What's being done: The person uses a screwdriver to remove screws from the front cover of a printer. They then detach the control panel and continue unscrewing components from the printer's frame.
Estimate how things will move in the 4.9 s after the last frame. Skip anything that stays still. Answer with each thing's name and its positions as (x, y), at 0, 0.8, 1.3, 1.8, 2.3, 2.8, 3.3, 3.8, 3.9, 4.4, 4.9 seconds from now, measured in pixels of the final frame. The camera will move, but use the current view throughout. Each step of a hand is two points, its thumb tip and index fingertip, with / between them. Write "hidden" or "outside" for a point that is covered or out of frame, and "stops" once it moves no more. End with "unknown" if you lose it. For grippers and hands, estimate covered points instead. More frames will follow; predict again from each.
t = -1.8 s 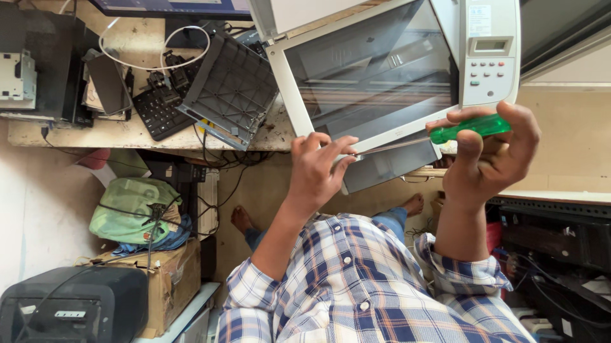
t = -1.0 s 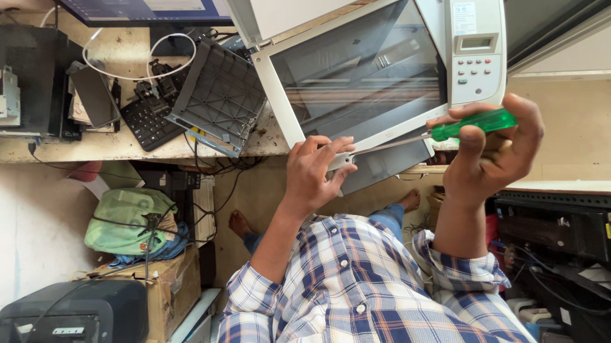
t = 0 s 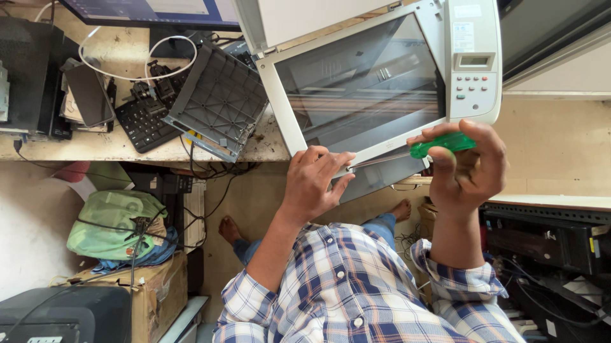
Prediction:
green-handled screwdriver: (414, 152) (407, 157) (388, 166) (374, 161) (394, 149) (375, 160) (382, 168) (380, 176) (388, 188) hidden hidden
left hand: (353, 177)/(353, 154) (352, 173)/(354, 156) (351, 174)/(354, 155) (350, 177)/(354, 153) (349, 178)/(353, 150) (348, 179)/(352, 152) (350, 178)/(355, 154) (361, 173)/(359, 172) (359, 174)/(359, 172) (349, 179)/(355, 176) (349, 180)/(354, 177)
right hand: (436, 150)/(464, 123) (424, 157)/(453, 131) (381, 169)/(404, 143) (365, 165)/(380, 136) (394, 143)/(413, 108) (367, 164)/(379, 133) (359, 172)/(379, 148) (382, 207)/(388, 176) (430, 236)/(404, 200) (437, 220)/(405, 210) (486, 217)/(436, 192)

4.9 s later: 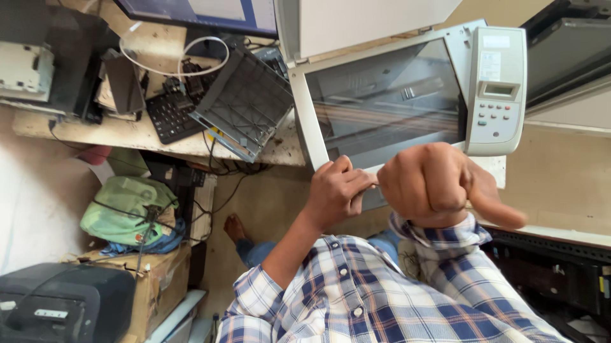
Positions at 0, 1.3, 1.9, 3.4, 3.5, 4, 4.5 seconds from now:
right hand: (515, 226)/(462, 201) (447, 222)/(435, 213) (498, 218)/(454, 186) (499, 216)/(448, 183) (443, 201)/(427, 170) (471, 216)/(439, 192) (439, 205)/(422, 200)

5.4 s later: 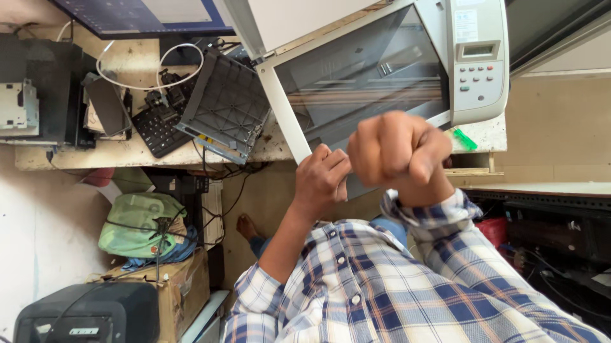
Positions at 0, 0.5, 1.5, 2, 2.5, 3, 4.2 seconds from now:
green-handled screwdriver: hidden hidden hidden hidden hidden (533, 94) (531, 77)
printer control panel with display and buttons: (478, 46) (478, 46) (478, 46) (478, 46) (479, 46) (487, 59) (474, 49)
left hand: (345, 171)/(348, 169) (347, 174)/(349, 173) (340, 170)/(349, 166) (347, 171)/(349, 172) (347, 160)/(347, 157) (345, 158)/(342, 155) (346, 160)/(342, 159)
right hand: (434, 174)/(421, 160) (407, 162)/(399, 171) (467, 149)/(449, 169) (468, 89)/(537, 56) (448, 90)/(510, 52) (483, 93)/(512, 59) (479, 84)/(500, 50)

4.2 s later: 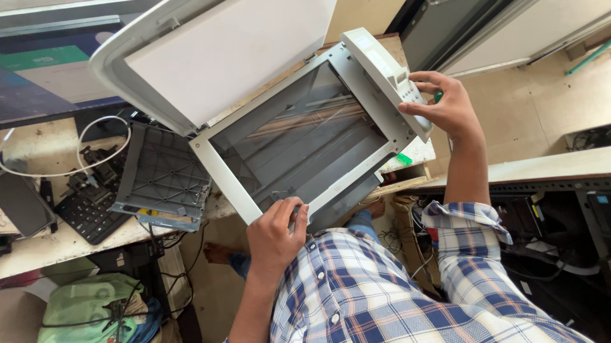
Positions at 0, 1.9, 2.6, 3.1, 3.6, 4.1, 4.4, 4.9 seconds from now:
green-handled screwdriver: (438, 97) hidden hidden hidden hidden (456, 106) (477, 117) (516, 138)
printer control panel with display and buttons: (388, 81) hidden (368, 77) (365, 83) (366, 78) stops
small metal screw: hidden hidden hidden hidden hidden hidden (277, 161) (393, 132)
left hand: (304, 206)/(300, 206) (189, 201)/(183, 198) (194, 191)/(189, 191) (190, 190)/(187, 187) (196, 192)/(189, 192) (165, 190)/(161, 190) (276, 165)/(273, 165) (395, 142)/(392, 132)

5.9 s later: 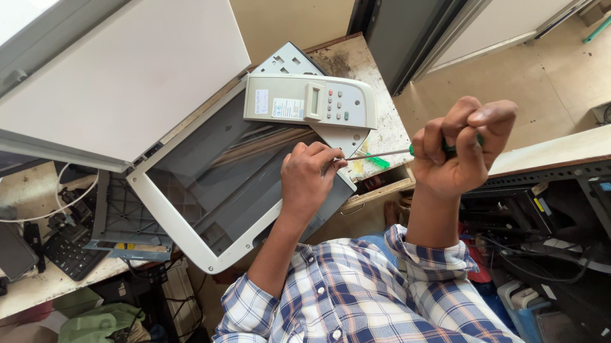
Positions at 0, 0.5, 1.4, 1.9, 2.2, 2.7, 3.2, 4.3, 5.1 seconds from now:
green-handled screwdriver: (411, 150) (410, 148) (386, 133) (385, 135) (384, 137) (386, 137) (384, 137) (362, 136) (372, 135)
right hand: (477, 133)/(475, 121) (476, 129)/(477, 115) (388, 130)/(427, 97) (388, 133)/(427, 101) (387, 135)/(424, 100) (389, 134)/(428, 101) (387, 133)/(426, 102) (353, 131)/(370, 104) (361, 129)/(376, 97)

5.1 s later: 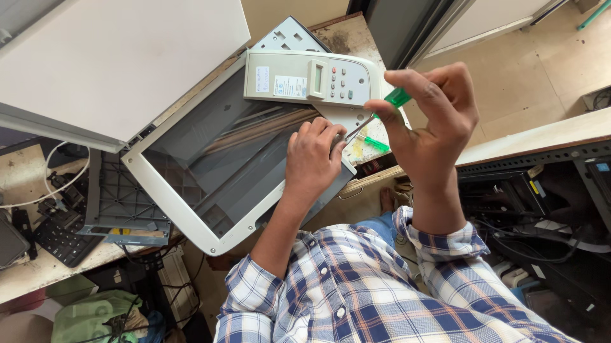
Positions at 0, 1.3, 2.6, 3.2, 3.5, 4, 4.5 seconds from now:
green-handled screwdriver: (380, 111) (377, 105) (375, 107) (381, 108) (381, 103) (387, 101) (338, 133)
left hand: (344, 146)/(343, 134) (346, 151)/(345, 130) (345, 151)/(342, 130) (344, 151)/(340, 129) (346, 150)/(342, 129) (346, 180)/(342, 165) (150, 230)/(149, 229)
right hand: (369, 104)/(385, 70) (374, 102)/(386, 67) (382, 100)/(381, 72) (382, 94)/(396, 65) (382, 93)/(396, 55) (387, 98)/(398, 77) (330, 129)/(322, 116)

